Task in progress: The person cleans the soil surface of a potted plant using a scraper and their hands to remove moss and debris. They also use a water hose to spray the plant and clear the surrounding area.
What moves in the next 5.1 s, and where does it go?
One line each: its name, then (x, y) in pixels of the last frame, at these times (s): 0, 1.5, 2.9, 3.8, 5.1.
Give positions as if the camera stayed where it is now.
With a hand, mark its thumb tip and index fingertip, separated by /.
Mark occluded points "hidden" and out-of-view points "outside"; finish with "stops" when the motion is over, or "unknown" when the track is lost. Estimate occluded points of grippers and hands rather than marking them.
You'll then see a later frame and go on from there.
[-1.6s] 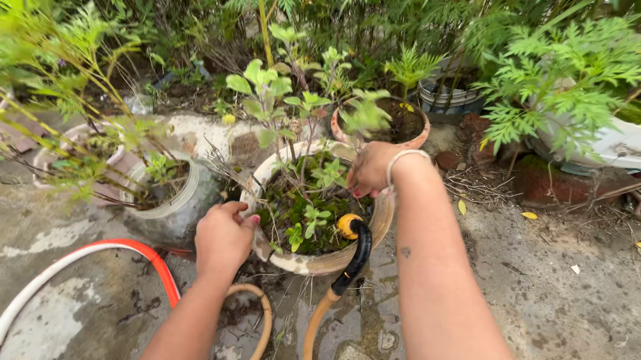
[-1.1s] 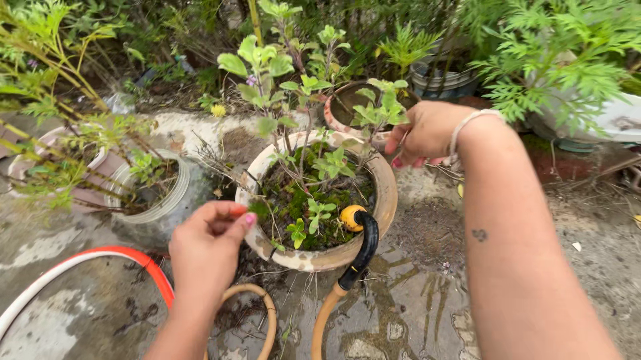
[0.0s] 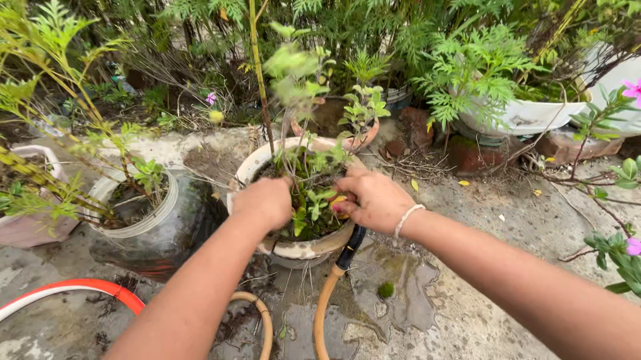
green moss clump: hidden hidden (333, 237) (380, 225) (380, 225)
left hand: (277, 203)/(286, 190) (299, 210)/(288, 204) (270, 213)/(282, 209) (296, 246)/(302, 232) (264, 182)/(264, 171)
right hand: (335, 206)/(336, 196) (362, 206)/(355, 197) (349, 246)/(337, 229) (385, 222)/(374, 206) (356, 201)/(347, 193)

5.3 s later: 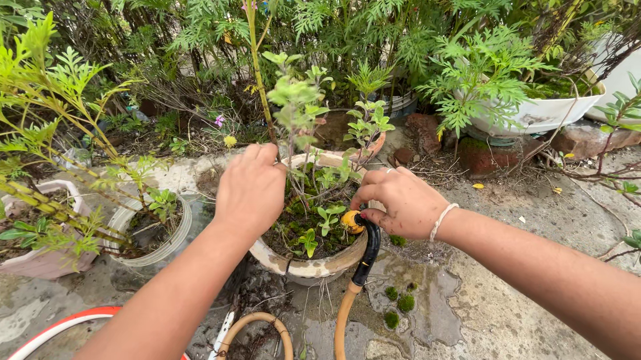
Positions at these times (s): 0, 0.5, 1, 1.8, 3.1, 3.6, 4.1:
dark moss and soil clump: hidden hidden (297, 204) (417, 345) stops
left hand: (275, 178)/(274, 178) (288, 198)/(287, 191) (294, 211)/(296, 197) (279, 214)/(280, 210) (278, 211)/(277, 207) (281, 215)/(288, 210) (296, 231)/(297, 219)
right hand: (368, 217)/(357, 209) (372, 223)/(361, 215) (365, 221)/(355, 212) (360, 222)/(348, 220) (353, 228)/(341, 222) (358, 228)/(343, 223) (361, 227)/(344, 223)

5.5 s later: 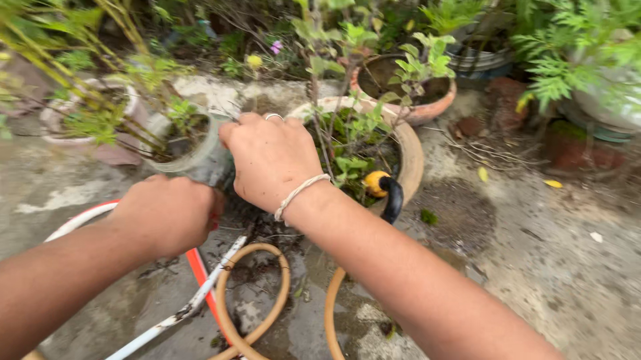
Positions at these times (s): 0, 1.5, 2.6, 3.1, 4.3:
tan hose with black and yellow nozzle: (339, 275) (339, 275) (332, 251) (335, 253) (340, 252)
white pipe scraper: (180, 315) (21, 181) (80, 190) (46, 189) (71, 199)
left hand: (204, 229)/(215, 219) (182, 143)/(194, 148) (233, 168)/(235, 165) (212, 173)/(227, 163) (215, 189)/(235, 174)
right hand: (250, 162)/(236, 148) (397, 150)/(413, 135) (363, 224)/(373, 177) stops

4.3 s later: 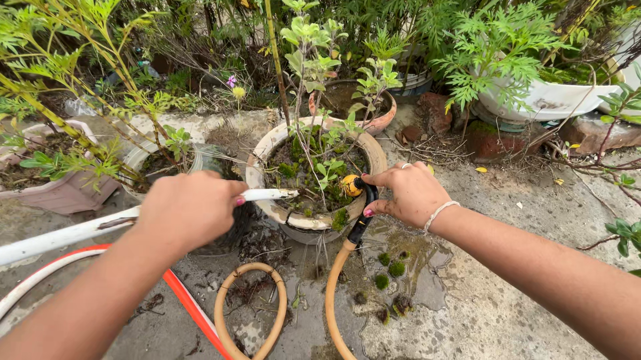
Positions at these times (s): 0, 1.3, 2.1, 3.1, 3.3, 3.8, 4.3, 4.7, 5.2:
tan hose with black and yellow nozzle: (350, 245) (351, 247) (350, 246) (405, 226) (424, 218) (424, 252) (418, 314) (437, 308) (465, 293)
white pipe scraper: (110, 223) (125, 224) (132, 234) (125, 216) (131, 222) (126, 236) (124, 247) (133, 246) (135, 250)
left hand: (228, 205)/(242, 190) (243, 211)/(262, 192) (260, 217)/(273, 201) (250, 215)/(267, 203) (253, 216)/(267, 200) (255, 211)/(268, 192) (256, 212)/(270, 189) (263, 210)/(275, 188) (267, 209)/(279, 187)
right hand: (366, 219)/(364, 180) (370, 220)/(369, 182) (368, 234)/(376, 222) (408, 212)/(391, 220) (425, 201)/(413, 212) (414, 246)/(417, 235) (411, 311)/(411, 288) (424, 298)/(413, 274) (455, 283)/(457, 269)

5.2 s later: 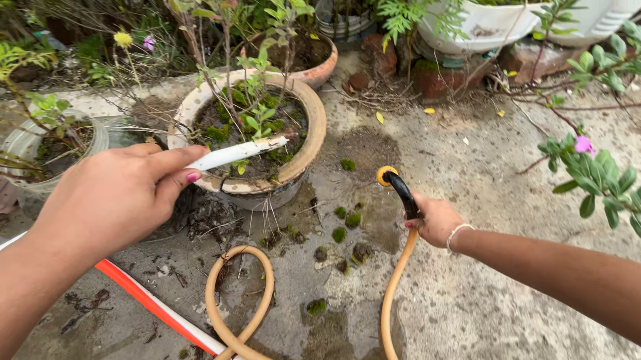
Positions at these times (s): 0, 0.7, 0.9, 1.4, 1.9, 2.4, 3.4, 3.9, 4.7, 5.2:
white pipe scraper: (20, 241) (26, 240) (32, 243) (55, 224) (50, 232) (59, 219) (75, 197) (88, 189) (82, 195) (82, 189)
left hand: (189, 173)/(202, 148) (192, 167)/(200, 143) (206, 180)/(221, 155) (210, 166)/(210, 148) (187, 182)/(195, 169) (205, 158)/(217, 140) (236, 156)/(232, 152) (235, 146)/(244, 136) (225, 150)/(225, 149) (231, 141)/(238, 131)
right hand: (410, 222)/(411, 209) (407, 224)/(412, 216) (339, 174)/(328, 145) (303, 171)/(304, 158) (316, 175)/(313, 163) (337, 192)/(340, 175) (339, 197)/(338, 180) (336, 212)/(314, 169) (324, 213)/(307, 169) (328, 214)/(308, 170)

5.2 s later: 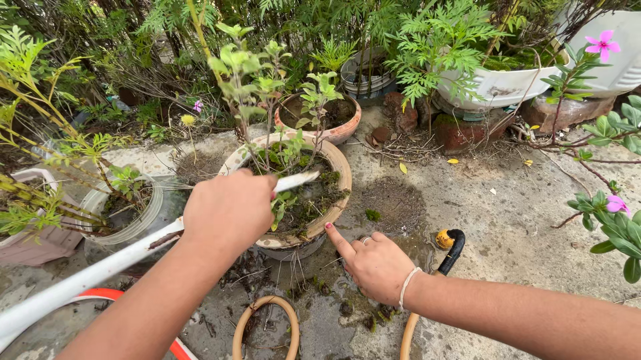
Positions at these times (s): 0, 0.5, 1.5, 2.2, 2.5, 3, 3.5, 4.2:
white pipe scraper: (135, 251) (153, 273) (137, 262) (138, 271) (149, 283) (146, 266) (125, 267) (116, 324)
left hand: (262, 203)/(268, 193) (290, 205)/(297, 193) (267, 203)/(267, 202) (266, 209)/(267, 207) (276, 225)/(284, 216) (255, 230)/(262, 224) (250, 221)/(260, 208) (228, 265)/(230, 255)
right hand: (352, 269)/(332, 225) (366, 275)/(334, 226) (366, 272)/(332, 227) (367, 277)/(333, 228) (368, 278)/(334, 229) (363, 275)/(335, 225) (357, 287)/(321, 237) (356, 288)/(329, 241)

